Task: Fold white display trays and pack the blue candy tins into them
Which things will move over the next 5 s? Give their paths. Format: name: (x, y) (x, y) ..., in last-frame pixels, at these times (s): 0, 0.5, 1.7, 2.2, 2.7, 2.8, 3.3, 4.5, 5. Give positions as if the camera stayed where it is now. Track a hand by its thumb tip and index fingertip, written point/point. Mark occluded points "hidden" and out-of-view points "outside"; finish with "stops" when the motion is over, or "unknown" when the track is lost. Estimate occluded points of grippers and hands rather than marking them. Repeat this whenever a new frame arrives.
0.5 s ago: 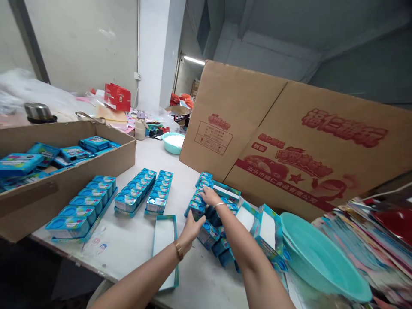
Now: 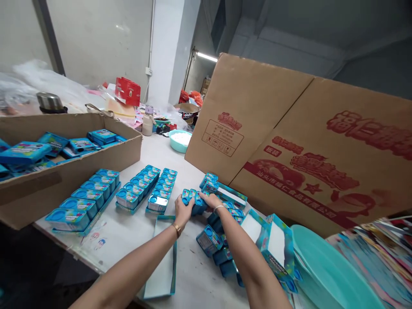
white and teal display tray: (162, 257) (162, 257) (162, 257) (162, 257) (159, 270) (164, 263) stops
bunch of blue candy tins: (193, 201) (194, 198) (162, 241) (166, 237) (171, 232) stops
bunch of blue candy tins: hidden hidden hidden hidden (210, 244) (210, 243) (216, 262) (214, 279) (191, 295)
left hand: (193, 199)/(182, 194) (186, 183)/(187, 185) (161, 211)/(163, 215) unknown
right hand: (199, 192)/(204, 201) (200, 192)/(206, 192) (182, 244)/(183, 226) (179, 225)/(180, 214) (207, 238)/(210, 231) (205, 239)/(208, 233) (215, 282)/(215, 252) (234, 283)/(230, 269) (213, 281)/(207, 261)

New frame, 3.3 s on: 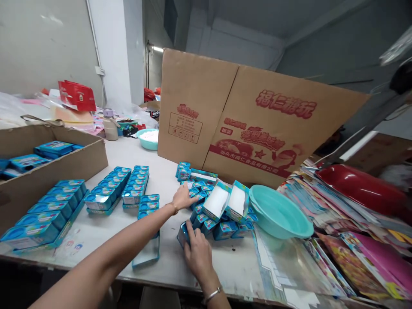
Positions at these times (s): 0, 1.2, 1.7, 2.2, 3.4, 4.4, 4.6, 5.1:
white and teal display tray: (147, 245) (147, 245) (147, 245) (147, 245) (159, 229) (155, 192) stops
bunch of blue candy tins: (148, 208) (148, 208) (148, 208) (148, 208) (165, 207) (158, 179) stops
bunch of blue candy tins: (188, 228) (190, 241) (168, 248) (146, 261) (156, 239) (153, 196) stops
white and teal display tray: (217, 201) (217, 201) (217, 201) (217, 201) (217, 201) (184, 219) (162, 243) (159, 248)
blue candy tin: hidden hidden hidden hidden hidden (118, 227) (147, 220) (166, 215)
left hand: (198, 200)/(188, 183) (180, 259)/(183, 227) (169, 278)/(151, 230) (149, 285)/(133, 244) (149, 268)/(149, 224) (126, 227)/(122, 221) (153, 222)/(150, 218) (168, 221)/(166, 207)
right hand: (190, 243)/(187, 221) (205, 238)/(203, 232) (179, 236)/(176, 226) (155, 240)/(152, 235) (163, 227)/(165, 221) (181, 251)/(173, 243) (157, 281)/(155, 267) (191, 218)/(190, 213)

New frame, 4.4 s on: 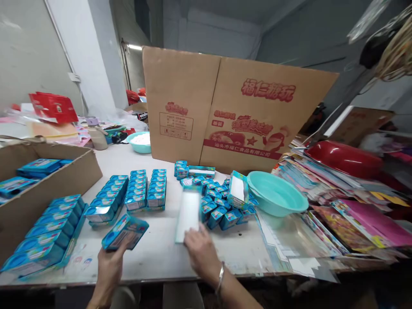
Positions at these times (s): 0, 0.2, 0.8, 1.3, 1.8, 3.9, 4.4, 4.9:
white and teal display tray: (189, 215) (171, 241) (169, 247) (176, 252) (178, 244) (178, 249) (173, 244) (175, 242)
blue candy tin: (125, 233) (153, 222) (170, 215) (168, 216) (168, 211) (166, 208) (168, 203) (168, 202)
bunch of blue candy tins: hidden (207, 212) (206, 211) (210, 228) (217, 227) (170, 232) (171, 227) (172, 226)
left hand: (134, 232)/(128, 228) (159, 223)/(156, 219) (173, 220)/(169, 207) (167, 222)/(164, 208) (173, 223)/(157, 209) (180, 252)/(158, 225) (171, 246)/(158, 225) (170, 250)/(160, 233)
right hand: (191, 245)/(182, 239) (172, 276)/(168, 265) (195, 213)/(194, 208) (210, 245)/(206, 234) (233, 222)/(244, 219) (177, 209)/(168, 216) (199, 211)/(200, 201) (215, 220)/(212, 210)

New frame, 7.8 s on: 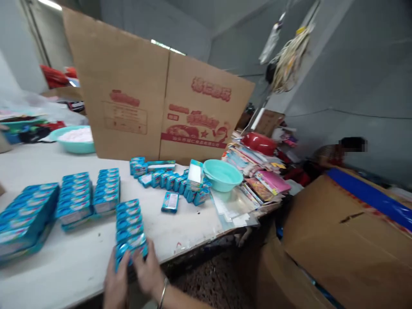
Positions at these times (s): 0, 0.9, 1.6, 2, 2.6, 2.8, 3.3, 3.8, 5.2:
white and teal display tray: (130, 238) (50, 263) stops
blue candy tin: (128, 206) (65, 217) stops
bunch of blue candy tins: (129, 227) (50, 249) stops
blue candy tin: (131, 250) (23, 302) stops
white and teal display tray: (196, 173) (203, 168) (143, 234) stops
blue candy tin: (171, 202) (171, 202) (171, 202) (171, 202) (171, 202) (171, 202) (189, 232) (200, 232) (195, 222)
bunch of blue candy tins: hidden (182, 178) (182, 178) (188, 181) (187, 197) stops
left hand: (129, 250)/(126, 241) (110, 265)/(91, 253) (155, 193)/(145, 183) (182, 175)/(178, 168) (185, 201)/(173, 193) (176, 183)/(167, 181) (191, 177)/(190, 178) (188, 178)/(189, 182) (182, 176)/(190, 184)
right hand: (140, 249)/(143, 236) (200, 178)/(201, 177) (196, 201)/(197, 197) (208, 191)/(217, 189) (219, 192)/(217, 192) (225, 213)/(229, 209) (189, 240)/(190, 225) (208, 224)/(198, 232) (186, 223)/(205, 212)

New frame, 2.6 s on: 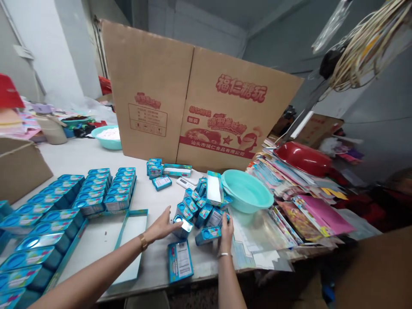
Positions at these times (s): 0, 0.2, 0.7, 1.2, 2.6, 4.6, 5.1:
blue candy tin: (180, 261) (180, 261) (182, 258) (195, 263) (192, 245) (121, 259) (129, 265)
bunch of blue candy tins: (186, 215) (185, 216) (184, 217) (185, 217) (187, 216) (125, 227) (131, 232)
left hand: (182, 221)/(172, 207) (174, 197)/(168, 192) (193, 192)/(194, 191) (190, 192)/(192, 196) (184, 188)/(194, 198) (116, 203)/(127, 207) (123, 211)/(131, 212)
right hand: (226, 215)/(224, 213) (230, 247)/(237, 239) (178, 274)/(184, 253) (206, 258)/(191, 267) (179, 249)/(205, 239) unknown

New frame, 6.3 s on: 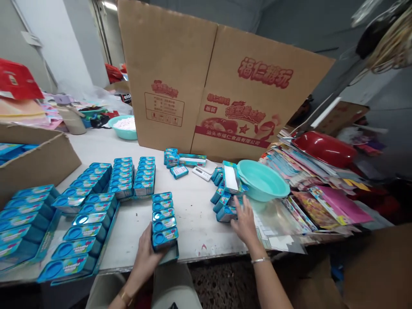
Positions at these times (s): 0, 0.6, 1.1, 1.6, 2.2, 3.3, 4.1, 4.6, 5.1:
white and teal display tray: (166, 236) (168, 225) (167, 225) (164, 224) (164, 222) (165, 223) (117, 237) stops
blue candy tin: (165, 238) (169, 223) (169, 225) (169, 226) hidden (168, 225) (113, 243) stops
bunch of blue candy tins: (163, 212) (165, 202) (165, 203) (163, 204) (162, 202) (162, 203) (122, 212) stops
blue candy tin: (227, 215) (220, 217) (210, 226) (168, 242) (159, 238) (169, 236) (107, 260) stops
white and teal display tray: (230, 178) (230, 178) (230, 178) (230, 178) (230, 178) (230, 178) (231, 177) (177, 219) (183, 226)
left hand: (167, 248)/(154, 225) (167, 234)/(155, 216) (158, 242)/(155, 224) (160, 247)/(153, 227) (160, 250)/(157, 229) (168, 249)/(150, 226) (151, 260)/(138, 237) (166, 221)/(159, 212) (221, 201)/(211, 184)
right hand: (234, 218)/(236, 199) (220, 220)/(218, 211) (213, 229)/(209, 217) (173, 244)/(154, 239) (159, 244)/(146, 235) (176, 217)/(181, 201) (217, 195)/(217, 182) (181, 247)/(177, 240) (231, 203)/(246, 199)

